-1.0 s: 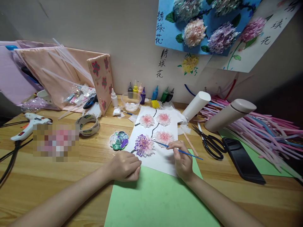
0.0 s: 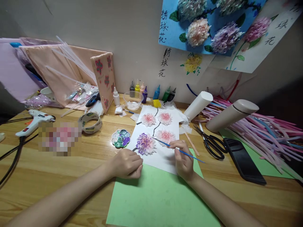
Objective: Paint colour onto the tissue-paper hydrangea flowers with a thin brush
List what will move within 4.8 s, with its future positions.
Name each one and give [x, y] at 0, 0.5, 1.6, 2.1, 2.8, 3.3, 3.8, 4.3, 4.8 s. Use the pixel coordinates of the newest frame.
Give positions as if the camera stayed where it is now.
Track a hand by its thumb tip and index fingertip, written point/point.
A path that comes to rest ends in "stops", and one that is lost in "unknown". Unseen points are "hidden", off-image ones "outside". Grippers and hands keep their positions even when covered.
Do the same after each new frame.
thin blue paintbrush: [178, 150] [142, 141] hidden hidden [170, 145] [167, 145] [168, 144] [168, 145] [171, 145]
right hand: [176, 149]/[170, 149] [137, 140]/[135, 145] unknown

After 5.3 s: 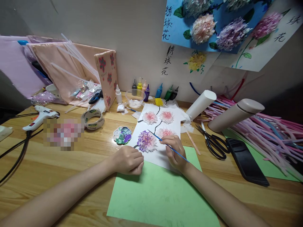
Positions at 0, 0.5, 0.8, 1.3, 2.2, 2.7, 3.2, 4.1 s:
thin blue paintbrush: [168, 146] [144, 151] [142, 150] [142, 150] [172, 147] [172, 145] [174, 145] [170, 143]
right hand: [167, 147]/[160, 144] [145, 150]/[138, 148] [142, 150]/[135, 148] [143, 150]/[135, 148] [171, 146]/[166, 145] [171, 145]/[166, 144] [173, 144]/[167, 143] [170, 143]/[164, 142]

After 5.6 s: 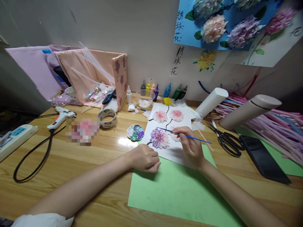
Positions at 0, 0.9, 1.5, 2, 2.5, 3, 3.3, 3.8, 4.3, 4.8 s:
thin blue paintbrush: [184, 135] [192, 145] [193, 145] [188, 146] [188, 146] [186, 146] [187, 147] [184, 146] [152, 133] [157, 127]
right hand: [181, 134]/[174, 134] [187, 144]/[181, 144] [189, 144]/[182, 144] [184, 146]/[177, 144] [184, 146]/[177, 144] [183, 145]/[176, 144] [184, 146]/[178, 144] [176, 144]/[171, 143] [150, 134]/[148, 136] [153, 129]/[150, 131]

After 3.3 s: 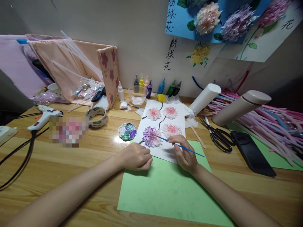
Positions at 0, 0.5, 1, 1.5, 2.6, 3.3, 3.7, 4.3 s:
thin blue paintbrush: [179, 146] [174, 146] [143, 132] [147, 126] [186, 144] [184, 143] stops
left hand: [151, 159]/[144, 162] [151, 159]/[144, 161] [152, 162]/[146, 161] [152, 161]/[145, 162] [151, 159]/[155, 159] stops
right hand: [176, 145]/[169, 143] [167, 144]/[162, 142] [141, 133]/[138, 135] [143, 129]/[140, 131] [182, 143]/[176, 143] [179, 142]/[174, 143] stops

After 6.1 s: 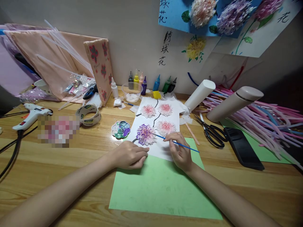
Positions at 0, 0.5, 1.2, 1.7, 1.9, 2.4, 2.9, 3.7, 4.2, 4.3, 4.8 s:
thin blue paintbrush: [175, 142] [173, 144] [177, 138] [180, 136] [178, 139] [138, 133] [140, 134] [179, 139] [177, 137] [177, 138] [180, 139]
left hand: [143, 157]/[147, 157] [143, 157]/[147, 157] [143, 157]/[147, 157] [143, 157]/[147, 157] [144, 157]/[147, 157] [145, 159]/[140, 160] [144, 158]/[142, 159] [144, 157]/[147, 157] stops
right hand: [171, 141]/[165, 142] [168, 143]/[163, 143] [173, 138]/[169, 137] [176, 135]/[173, 135] [174, 136]/[169, 137] [132, 133]/[130, 137] [137, 134]/[134, 136] [178, 138]/[171, 139] [176, 137]/[169, 139] [176, 137]/[169, 139] [179, 137]/[172, 139]

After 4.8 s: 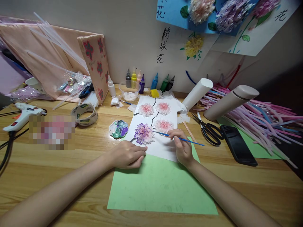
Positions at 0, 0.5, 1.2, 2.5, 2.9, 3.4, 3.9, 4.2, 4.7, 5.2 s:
thin blue paintbrush: [178, 138] [176, 138] [176, 137] [179, 137] [174, 136] [181, 139] [134, 131] [135, 129] [176, 137] [173, 135]
right hand: [177, 137]/[170, 139] [173, 137]/[167, 136] [174, 136]/[168, 136] [175, 135]/[170, 135] [173, 136]/[167, 136] [180, 137]/[173, 138] [132, 132]/[129, 135] [132, 129]/[129, 133] [173, 136]/[169, 137] [173, 134]/[170, 135]

